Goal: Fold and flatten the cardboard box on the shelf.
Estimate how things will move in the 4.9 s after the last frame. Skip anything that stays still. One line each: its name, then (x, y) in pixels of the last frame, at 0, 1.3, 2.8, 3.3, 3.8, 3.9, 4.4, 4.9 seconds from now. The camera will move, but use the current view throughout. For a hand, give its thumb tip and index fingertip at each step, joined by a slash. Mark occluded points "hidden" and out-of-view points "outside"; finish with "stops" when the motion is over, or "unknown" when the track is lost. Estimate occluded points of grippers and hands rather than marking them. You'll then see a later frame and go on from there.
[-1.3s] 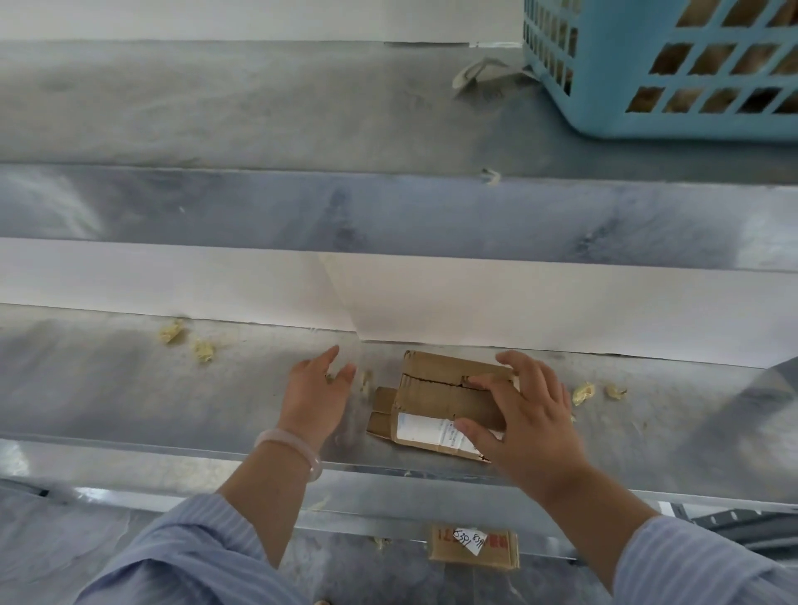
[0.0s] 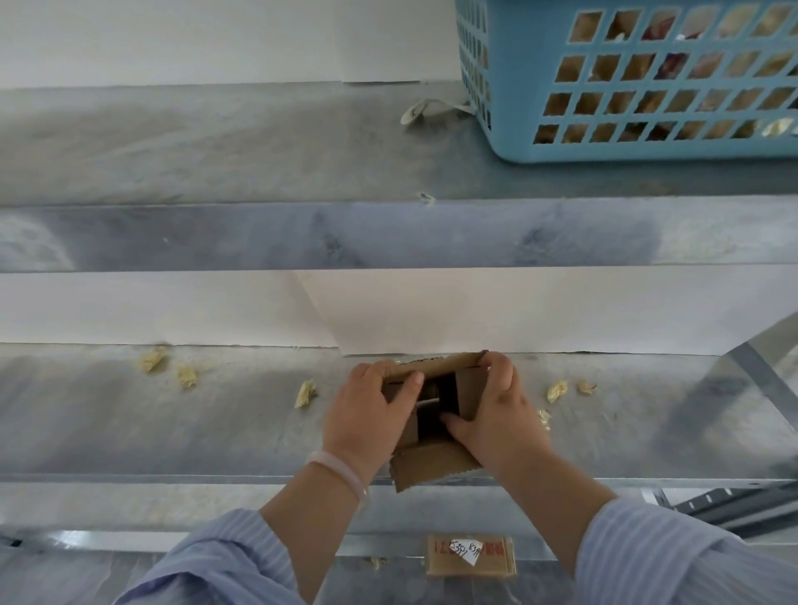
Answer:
small brown cardboard box: (436, 418) (442, 411) (439, 395) (447, 398) (443, 451) (438, 451) (420, 452) (411, 422)
left hand: (417, 374)/(399, 367) (425, 460)/(432, 419) (434, 446)/(414, 365) (434, 410)/(381, 323) (418, 438)/(393, 377) (426, 454)/(410, 399) (427, 460)/(411, 401) (410, 419)/(407, 377)
right hand: (444, 413)/(480, 359) (490, 468)/(491, 395) (453, 364)/(468, 318) (490, 335)/(481, 327) (473, 434)/(487, 405) (469, 430)/(485, 396) (430, 459)/(437, 423) (415, 421)/(427, 377)

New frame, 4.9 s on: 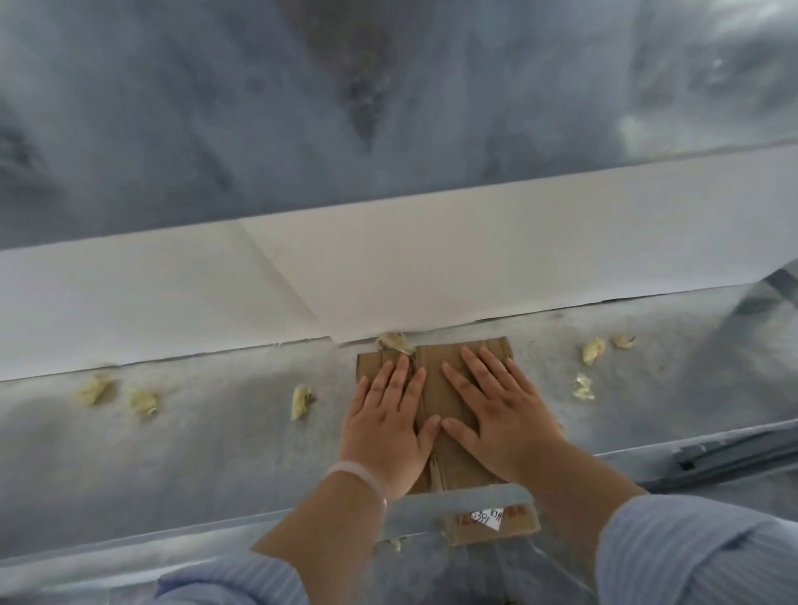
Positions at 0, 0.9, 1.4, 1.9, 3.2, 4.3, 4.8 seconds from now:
small brown cardboard box: (436, 414) (436, 412) (433, 418) (436, 443) outside outside outside
left hand: (437, 413)/(421, 360) (444, 431)/(424, 363) (442, 430)/(405, 358) (417, 442)/(402, 399) outside outside outside
right hand: (444, 414)/(445, 356) (449, 419)/(455, 352) (454, 414)/(466, 349) (465, 443)/(474, 370) (399, 574)/(394, 477) outside outside

